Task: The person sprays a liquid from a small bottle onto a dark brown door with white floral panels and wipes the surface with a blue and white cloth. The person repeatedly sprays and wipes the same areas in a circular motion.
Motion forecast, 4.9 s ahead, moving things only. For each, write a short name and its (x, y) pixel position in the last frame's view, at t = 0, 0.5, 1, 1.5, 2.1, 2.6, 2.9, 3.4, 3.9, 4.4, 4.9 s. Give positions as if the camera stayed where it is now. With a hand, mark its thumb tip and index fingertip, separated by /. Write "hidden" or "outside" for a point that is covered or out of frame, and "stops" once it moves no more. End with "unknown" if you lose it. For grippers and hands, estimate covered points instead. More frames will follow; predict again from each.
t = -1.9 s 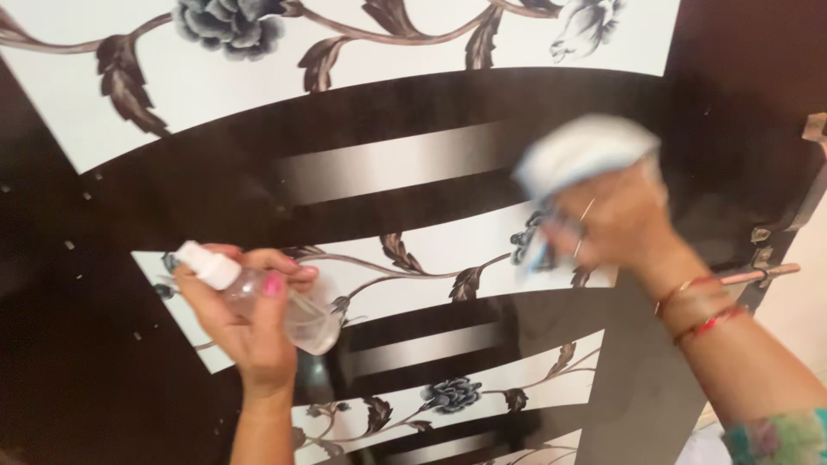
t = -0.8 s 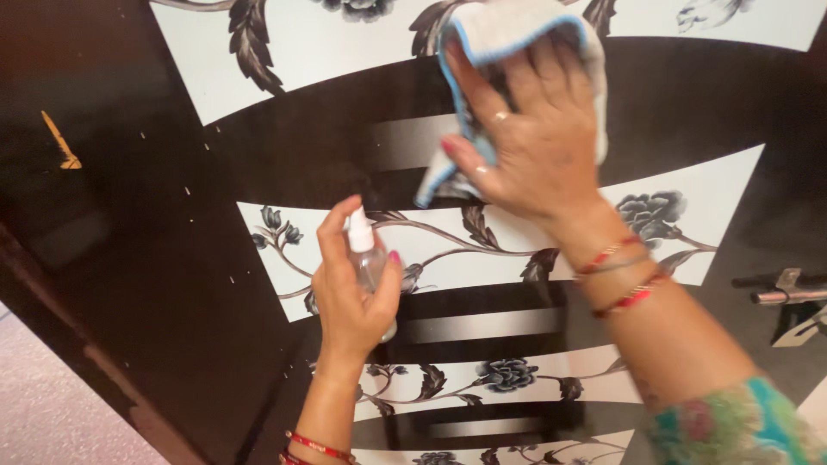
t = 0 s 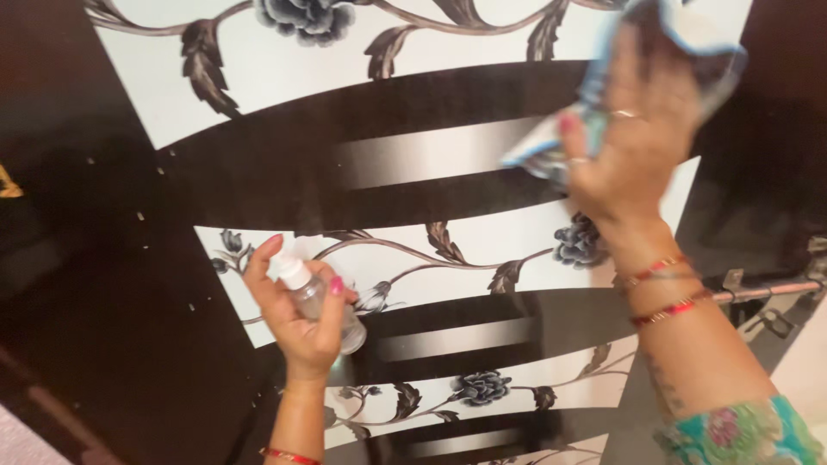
small clear spray bottle: (315, 297) (324, 292) (323, 293) (322, 300) (323, 294) (324, 297) (321, 298) (318, 307) (365, 296) (434, 300) (569, 280)
blue and white cloth: (640, 88) (453, 327) (685, 252) (532, 121) (704, 129) (550, 277) (452, 139) (473, 110) (379, 231) (377, 262) (311, 184)
left hand: (340, 275)/(282, 231) (344, 276)/(292, 235) (340, 276)/(288, 243) (341, 280)/(283, 240) (340, 277)/(288, 247) (344, 278)/(290, 240) (341, 279)/(284, 243) (339, 287)/(281, 249) (377, 280)/(322, 236) (422, 285)/(394, 221) (387, 169)/(329, 107)
right hand: (556, 118)/(619, 37) (444, 356)/(429, 332) (614, 259)/(685, 225) (459, 164)/(495, 89) (614, 161)/(687, 113) (512, 300)/(516, 265) (400, 211)/(410, 139) (415, 181)/(427, 113) (383, 260)/(361, 212) (432, 320)/(440, 244) (541, 284)/(579, 203)

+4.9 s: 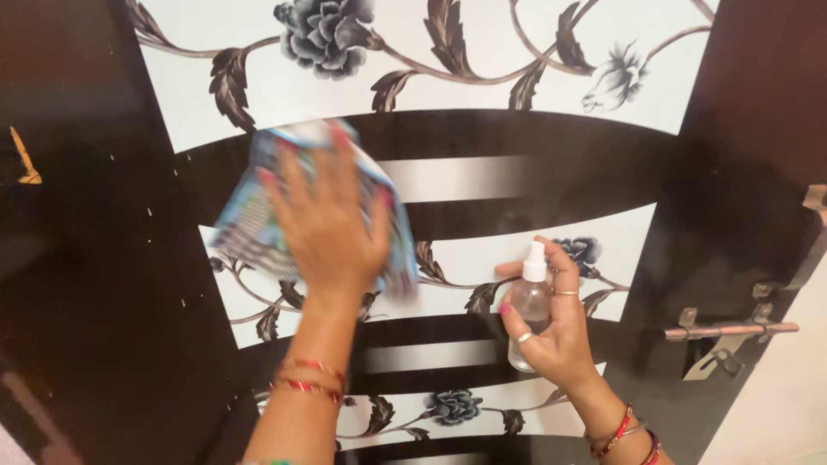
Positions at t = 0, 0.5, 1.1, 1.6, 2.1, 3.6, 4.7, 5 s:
small clear spray bottle: (530, 307) (549, 256) (589, 211) (599, 214) (593, 213) (581, 222) (592, 228) (587, 229)
blue and white cloth: (317, 207) (269, 208) (328, 248) (437, 358) (482, 301) (365, 399) (478, 290) (376, 306)
left hand: (382, 200)/(339, 146) (337, 192)/(280, 147) (378, 256)/(360, 213) (461, 382)/(495, 358) (529, 322)/(541, 264) (391, 420)/(434, 387) (516, 313)/(525, 256) (407, 337)/(431, 293)
right hand: (507, 309)/(540, 242) (532, 254)/(571, 199) (564, 209)/(639, 169) (573, 209)/(647, 163) (572, 206)/(635, 157) (560, 219)/(616, 173) (571, 218)/(634, 176) (567, 219)/(627, 179)

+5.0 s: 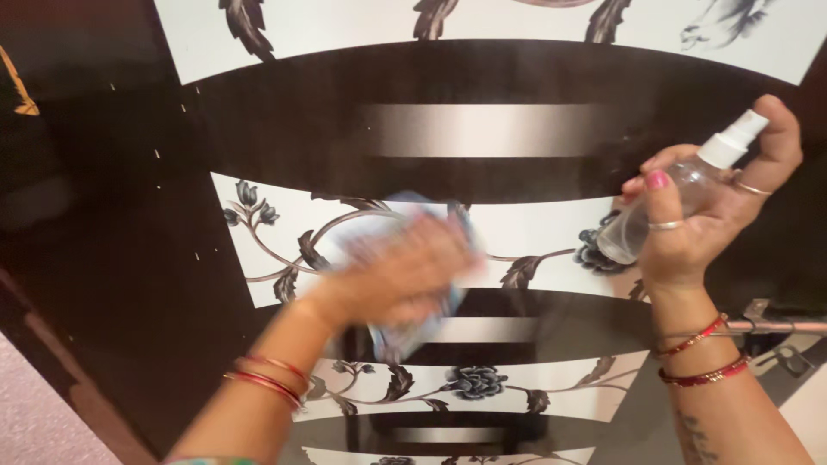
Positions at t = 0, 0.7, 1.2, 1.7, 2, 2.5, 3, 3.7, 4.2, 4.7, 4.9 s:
small clear spray bottle: (681, 191) (693, 198) (690, 230) (597, 231) (428, 196) (381, 203) (384, 229) (372, 228) (368, 250) (368, 256) (362, 258)
blue and white cloth: (403, 269) (442, 143) (549, 230) (520, 246) (641, 184) (618, 128) (650, 341) (573, 203) (613, 373) (523, 176) (477, 253)
left hand: (437, 305)/(469, 258) (510, 187)/(509, 104) (592, 306)/(624, 200) (562, 279)/(577, 189) (456, 226)/(406, 171) (406, 230)/(358, 185) (406, 250)/(362, 163) (377, 240)/(352, 180) (392, 248)/(339, 186) (390, 251)/(345, 181) (383, 247)/(336, 184)
right hand: (654, 176)/(752, 126) (678, 179)/(787, 128) (678, 205)/(767, 150) (606, 256)/(662, 190) (562, 195)/(673, 102) (533, 166)/(603, 59) (614, 319)/(693, 299) (520, 247)/(520, 181) (571, 355)/(639, 329) (452, 221)/(485, 143) (429, 282)/(408, 219)

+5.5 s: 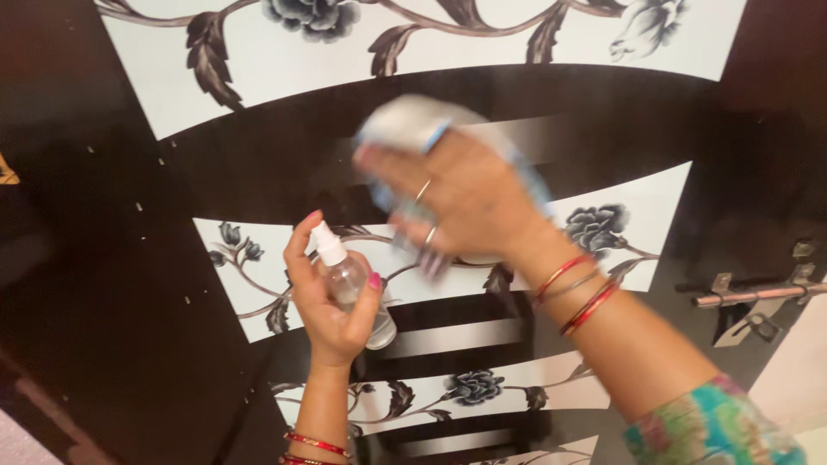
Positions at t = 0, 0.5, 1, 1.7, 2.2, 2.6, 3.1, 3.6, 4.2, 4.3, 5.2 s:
small clear spray bottle: (353, 287) (355, 282) (318, 307) (355, 287) (355, 291) (353, 288) (358, 293) (352, 292) (355, 293) (355, 296) (342, 299)
blue and white cloth: (439, 174) (617, 297) (366, 204) (507, 197) (596, 177) (621, 316) (638, 145) (614, 120) (558, 345) (577, 249) (378, 202)
left hand: (372, 275)/(317, 219) (375, 275)/(321, 215) (343, 290)/(263, 240) (374, 281)/(314, 226) (375, 282)/(317, 229) (371, 279)/(315, 227) (377, 284)/(321, 228) (371, 285)/(316, 228) (373, 287)/(316, 232) (373, 288)/(315, 233) (359, 292)/(300, 240)
right hand: (411, 217)/(385, 149) (575, 281)/(645, 244) (327, 262)/(310, 205) (449, 258)/(456, 192) (544, 234)/(543, 182) (584, 302)/(648, 274) (555, 160)/(637, 105) (541, 142)/(602, 64) (526, 366)/(509, 335) (536, 271)/(526, 228) (337, 247)/(301, 182)

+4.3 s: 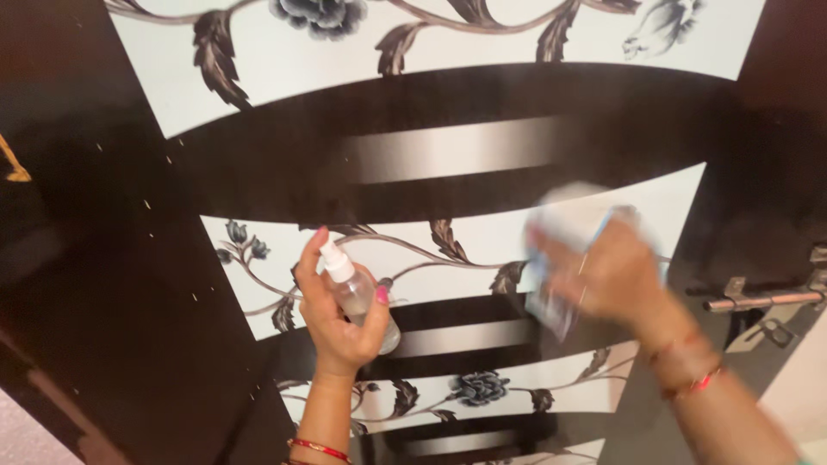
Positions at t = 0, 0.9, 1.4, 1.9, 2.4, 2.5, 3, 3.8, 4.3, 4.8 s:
small clear spray bottle: (359, 296) (346, 298) (346, 299) (458, 320) (510, 302) (521, 306) (597, 314) (670, 142) (643, 163) (601, 189)
blue and white cloth: (588, 248) (382, 200) (655, 164) (505, 250) (483, 275) (484, 291) (310, 210) (375, 199) (257, 206) (367, 347)
left hand: (377, 287)/(317, 232) (363, 292)/(303, 238) (366, 289)/(301, 236) (476, 318)/(458, 267) (526, 314)/(494, 259) (534, 326)/(506, 257) (370, 160)/(292, 144) (437, 200)/(401, 158) (339, 211)/(308, 155) (391, 365)/(423, 326)
right hand: (545, 270)/(535, 226) (340, 246)/(303, 180) (585, 151)/(671, 101) (480, 281)/(473, 221) (520, 292)/(513, 256) (539, 280)/(542, 250) (625, 274)/(658, 230) (651, 121)/(717, 77) (611, 151)/(675, 107) (572, 179)/(608, 128)

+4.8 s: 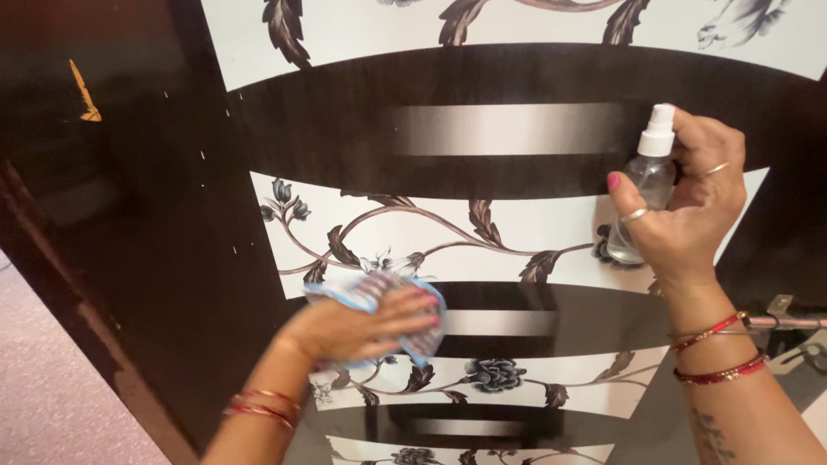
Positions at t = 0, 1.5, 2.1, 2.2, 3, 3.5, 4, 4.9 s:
small clear spray bottle: (643, 187) (642, 193) (641, 192) (638, 194) (642, 194) (634, 198) (632, 202) (546, 225)
blue and white cloth: (385, 316) (465, 248) (411, 302) (333, 248) (380, 133) (406, 279) (431, 286) (482, 227)
left hand: (406, 337)/(442, 304) (488, 280)/(526, 243) (437, 326)/(472, 291) (389, 269)/(405, 221) (452, 160)/(445, 87) (427, 300)/(466, 262) (494, 279)/(464, 262) (534, 256)/(542, 189)
right hand: (615, 175)/(661, 125) (618, 182)/(668, 125) (618, 182)/(664, 126) (616, 181)/(663, 126) (617, 184)/(672, 124) (613, 187)/(661, 129) (608, 195)/(661, 141) (554, 243)/(594, 196)

